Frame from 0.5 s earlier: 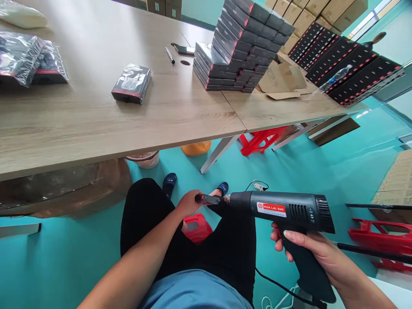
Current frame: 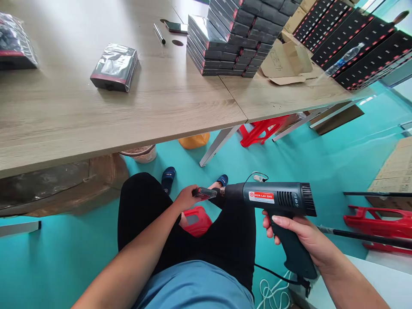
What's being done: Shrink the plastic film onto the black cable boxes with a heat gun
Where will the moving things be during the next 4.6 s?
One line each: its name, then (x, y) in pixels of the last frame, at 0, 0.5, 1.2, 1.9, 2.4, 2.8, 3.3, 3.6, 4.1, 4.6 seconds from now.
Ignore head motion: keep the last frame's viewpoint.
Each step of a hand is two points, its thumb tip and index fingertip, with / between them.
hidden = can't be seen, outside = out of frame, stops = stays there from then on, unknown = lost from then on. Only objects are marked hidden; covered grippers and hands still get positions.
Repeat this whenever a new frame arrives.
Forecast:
black cable box in shrink film: (205, 193) (196, 193) (186, 188) (191, 191) (191, 192) (191, 193) (186, 186) (191, 190) (191, 190) (190, 185)
heat gun: (276, 203) (280, 206) (260, 215) (247, 222) (236, 185) (232, 193) (254, 204) (255, 201) (236, 200) (236, 193)
left hand: (202, 199)/(201, 195) (199, 187)/(198, 185) (184, 179)/(195, 179) (198, 182)/(192, 184) unknown
right hand: (269, 214)/(261, 213) (277, 218)/(268, 218) (263, 229)/(251, 228) (243, 238)/(238, 238) (229, 198)/(227, 199) (227, 216)/(230, 219) (253, 215)/(243, 214) (254, 208)/(245, 208) (233, 215)/(229, 217) (230, 207)/(225, 208)

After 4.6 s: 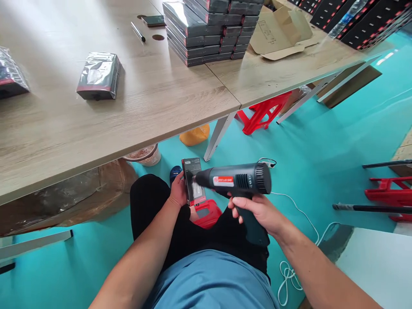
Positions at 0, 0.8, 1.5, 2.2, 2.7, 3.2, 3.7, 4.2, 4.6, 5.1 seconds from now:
black cable box in shrink film: (193, 181) (197, 184) (193, 184) (193, 183) (189, 179) (193, 182) (191, 183) (186, 177) (181, 176) (185, 177)
heat gun: (236, 183) (247, 161) (242, 174) (244, 187) (239, 183) (238, 175) (223, 210) (240, 205) (221, 211) (246, 202)
left hand: (185, 170)/(196, 172) (189, 173)/(201, 175) (187, 172)/(197, 174) (184, 172)/(195, 172) (180, 170)/(190, 169) (184, 171)/(196, 172) (182, 171)/(196, 171) (173, 168)/(188, 165) stops
right hand: (230, 197)/(227, 198) (233, 176)/(232, 180) (239, 194)/(238, 196) (234, 203)/(231, 205) (230, 198)/(226, 201) (231, 197)/(232, 202) (226, 228)/(232, 229) (228, 223)/(228, 232) (223, 228)/(225, 236) (235, 219)/(239, 227)

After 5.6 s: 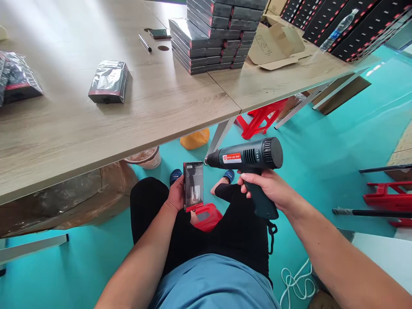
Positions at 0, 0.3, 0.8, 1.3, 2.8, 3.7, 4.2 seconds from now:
black cable box in shrink film: (191, 182) (193, 184) (184, 178) (180, 178) (184, 176) (186, 179) (188, 181)
heat gun: (247, 160) (238, 201) (247, 198) (240, 191) (250, 186) (257, 199) (249, 202)
right hand: (238, 176)/(238, 182) (239, 217)/(241, 219) (244, 215)/(238, 217) (237, 203)/(232, 208) (243, 198)/(236, 196) (256, 214)/(248, 212) (248, 216)/(239, 213)

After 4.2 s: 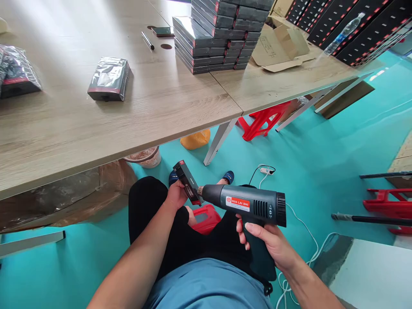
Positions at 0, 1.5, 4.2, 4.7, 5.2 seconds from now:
black cable box in shrink film: (187, 182) (187, 188) hidden (192, 191) (193, 190)
heat gun: (248, 207) (257, 205) (234, 189) (225, 201) (233, 173)
left hand: (186, 186)/(189, 178) (183, 173)/(192, 177) unknown
right hand: (246, 221)/(238, 217) (257, 220)/(248, 219) (234, 205)/(234, 201) (226, 223)/(233, 223) (229, 195)/(231, 203)

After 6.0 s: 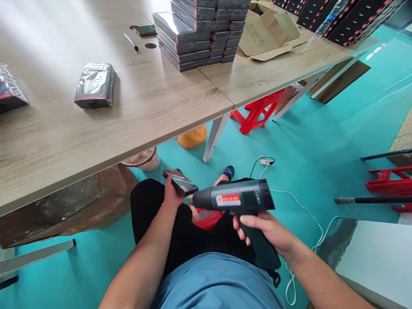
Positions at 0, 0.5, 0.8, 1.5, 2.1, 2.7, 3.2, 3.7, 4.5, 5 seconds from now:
black cable box in shrink film: (180, 181) (182, 182) (181, 182) (178, 181) (183, 181) (194, 192) (197, 180) (190, 182) (196, 180) (195, 181)
heat gun: (238, 201) (235, 193) (246, 183) (247, 194) (245, 203) (247, 171) (265, 176) (241, 186) (256, 178) (235, 197)
left hand: (171, 174)/(183, 173) (170, 177)/(182, 174) (174, 177)/(179, 172) (173, 180)/(177, 175) (180, 185)/(182, 180) (190, 191)/(194, 185) (192, 186)/(194, 178) (191, 188)/(194, 179) (188, 188)/(191, 178) (188, 186)/(191, 177)
right hand: (240, 215)/(235, 220) (226, 210)/(225, 216) (238, 198)/(233, 198) (247, 207)/(239, 207) (246, 216)/(240, 214) (245, 185)/(239, 187) (264, 189)/(257, 189) (242, 200)/(237, 202) (247, 193)/(243, 193) (232, 213)/(230, 216)

